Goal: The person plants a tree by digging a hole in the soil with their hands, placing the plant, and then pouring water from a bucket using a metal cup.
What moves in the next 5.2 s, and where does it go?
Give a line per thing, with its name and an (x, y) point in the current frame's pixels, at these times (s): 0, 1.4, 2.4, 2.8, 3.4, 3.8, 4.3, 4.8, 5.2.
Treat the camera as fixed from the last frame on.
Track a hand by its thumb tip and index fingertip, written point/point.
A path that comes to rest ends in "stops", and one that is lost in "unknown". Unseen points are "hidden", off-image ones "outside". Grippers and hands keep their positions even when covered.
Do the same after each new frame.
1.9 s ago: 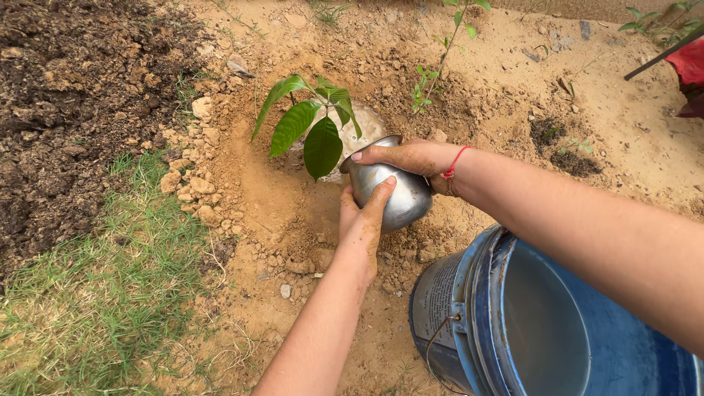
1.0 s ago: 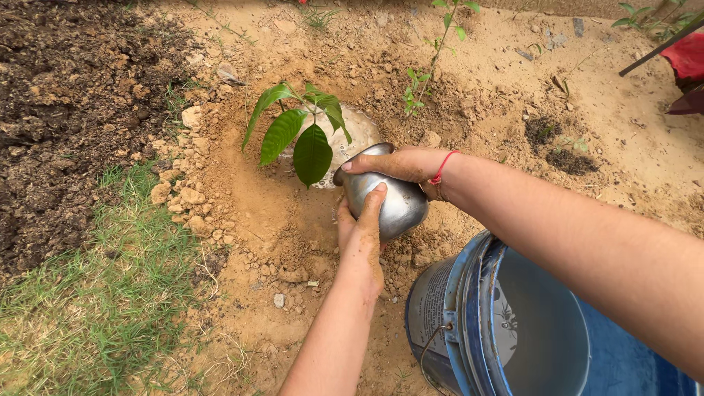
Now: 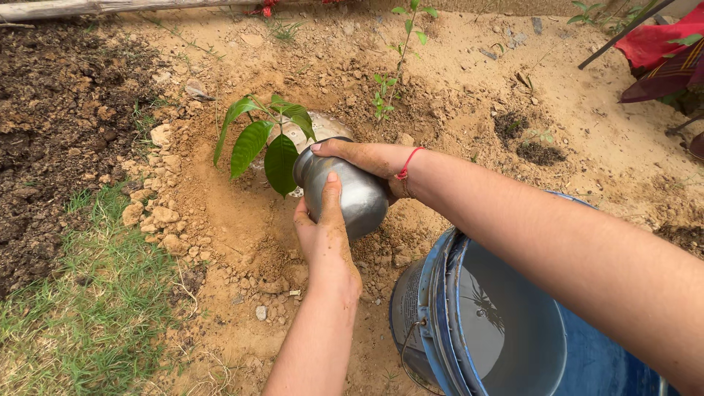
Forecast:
steel cup: (344, 190) (572, 294) (476, 277) (479, 293) (573, 307) (630, 297) (472, 174) (339, 196) (341, 208)
left hand: (331, 177)/(315, 191) (623, 312)/(527, 234) (507, 342)/(480, 289) (490, 335)/(478, 306) (561, 304)/(533, 251) (596, 276)/(543, 200) (448, 205)/(410, 156) (368, 213)/(307, 189) (367, 222)/(311, 204)
right hand: (315, 148)/(321, 175) (609, 253)/(544, 260) (483, 265)/(481, 286) (468, 299)/(466, 304) (569, 354)/(592, 334) (616, 325)/(660, 324) (477, 188)/(529, 186) (326, 194)/(363, 176) (326, 209)/(359, 179)

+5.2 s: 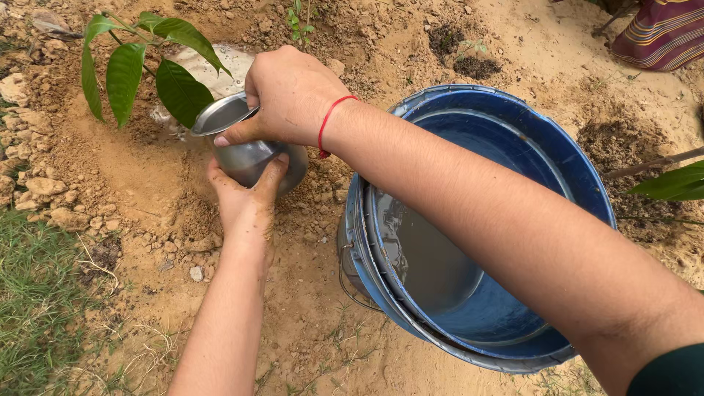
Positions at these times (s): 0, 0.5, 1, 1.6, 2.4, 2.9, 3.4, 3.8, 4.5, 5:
steel cup: (253, 145) (267, 147) (269, 149) (271, 150) (264, 144) stops
left hand: (285, 156)/(223, 147) (299, 159)/(239, 153) (299, 164)/(244, 154) (300, 162)/(248, 156) (298, 151)/(246, 161) (298, 148)/(245, 160) (299, 152)/(245, 160) (305, 157)/(247, 156) (311, 170)/(233, 166) (308, 171)/(225, 165)
right hand: (229, 146)/(266, 108) (232, 145)/(271, 107) (229, 143)/(275, 112) (225, 144)/(268, 108) (220, 133)/(258, 105) (219, 128)/(255, 100) (216, 126)/(254, 98) (213, 120)/(251, 90) (219, 113)/(261, 91) (216, 98)/(266, 80)

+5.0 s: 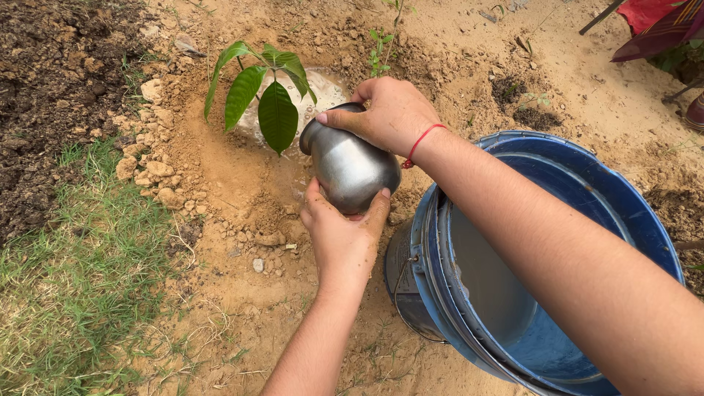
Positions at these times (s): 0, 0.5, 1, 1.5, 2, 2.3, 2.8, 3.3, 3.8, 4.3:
steel cup: (351, 161) (352, 155) (348, 149) (350, 130) (430, 153) (506, 193) (500, 207) (483, 226) (488, 226) (665, 294)
left hand: (386, 193)/(312, 178) (383, 192)/(313, 170) (376, 188)/(309, 160) (329, 172)/(303, 145) (435, 183)/(389, 128) (557, 211)/(484, 150) (542, 236)/(496, 176) (487, 259)/(465, 215) (496, 259)/(474, 214) (466, 230)/(447, 168)
right hand: (321, 122)/(358, 111) (328, 110)/(355, 110) (333, 98)/(355, 114) (347, 77)/(354, 71) (497, 97)/(490, 77) (611, 155)/(578, 154) (533, 223)/(547, 200) (498, 262)/(510, 246) (497, 267)/(535, 214) (611, 276)/(659, 232)

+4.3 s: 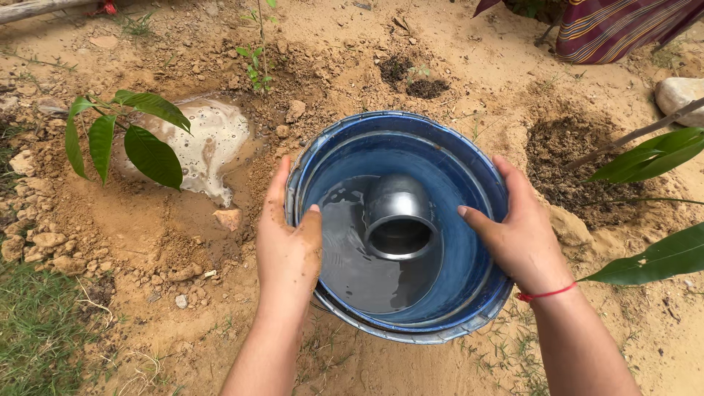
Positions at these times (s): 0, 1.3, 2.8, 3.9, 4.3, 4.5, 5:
blue plastic bucket: (400, 228) (552, 242) (533, 218) stops
left hand: (317, 207)/(285, 152) (487, 188)/(489, 135) (306, 203)/(272, 173) (307, 221)/(281, 163) (304, 226)/(282, 161) (303, 224)/(283, 161) (299, 225)/(286, 166)
right hand: (464, 209)/(494, 159) (640, 275)/(663, 223) (325, 190)/(320, 170) (287, 168)/(285, 151) (287, 167)/(286, 151) (288, 167)/(287, 149) (291, 158)/(290, 141)

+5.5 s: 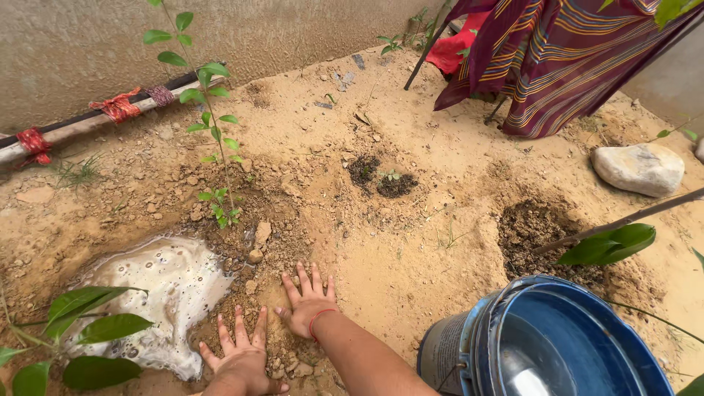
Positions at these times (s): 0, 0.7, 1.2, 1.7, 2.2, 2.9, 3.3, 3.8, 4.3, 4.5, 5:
left hand: (286, 386)/(263, 308) (288, 390)/(262, 303) (264, 338)/(270, 308) (286, 279)/(267, 261) (293, 241)/(283, 218) (288, 245)/(282, 218) (245, 292)/(246, 263) (231, 238)/(216, 236) (208, 276)/(208, 266) (203, 285)/(215, 250) (253, 263)/(253, 244)
right hand: (276, 307)/(285, 273) (267, 297)/(267, 276) (265, 285)/(266, 269) (278, 279)/(276, 266) (280, 284)/(278, 270) (281, 288)/(276, 274) (282, 285)/(276, 272) stops

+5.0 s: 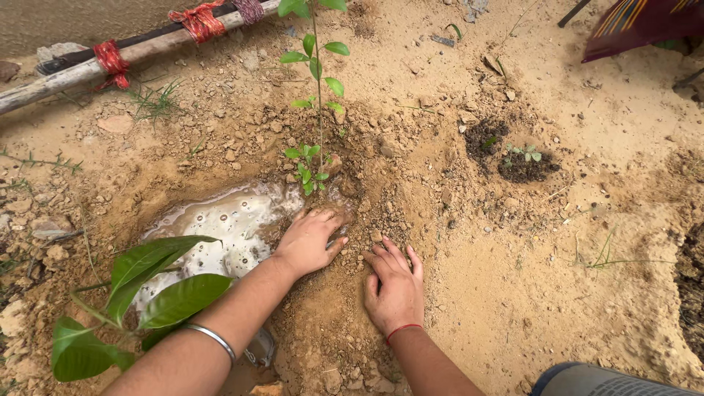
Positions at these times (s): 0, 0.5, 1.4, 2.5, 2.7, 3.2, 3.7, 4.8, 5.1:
left hand: (343, 240)/(344, 217) (312, 265)/(323, 246) (294, 163)/(302, 122) (288, 215)/(296, 197) (301, 205)/(303, 182) (321, 244)/(310, 232) (298, 303)/(305, 275) (267, 176)/(267, 154) (276, 202)/(287, 187)

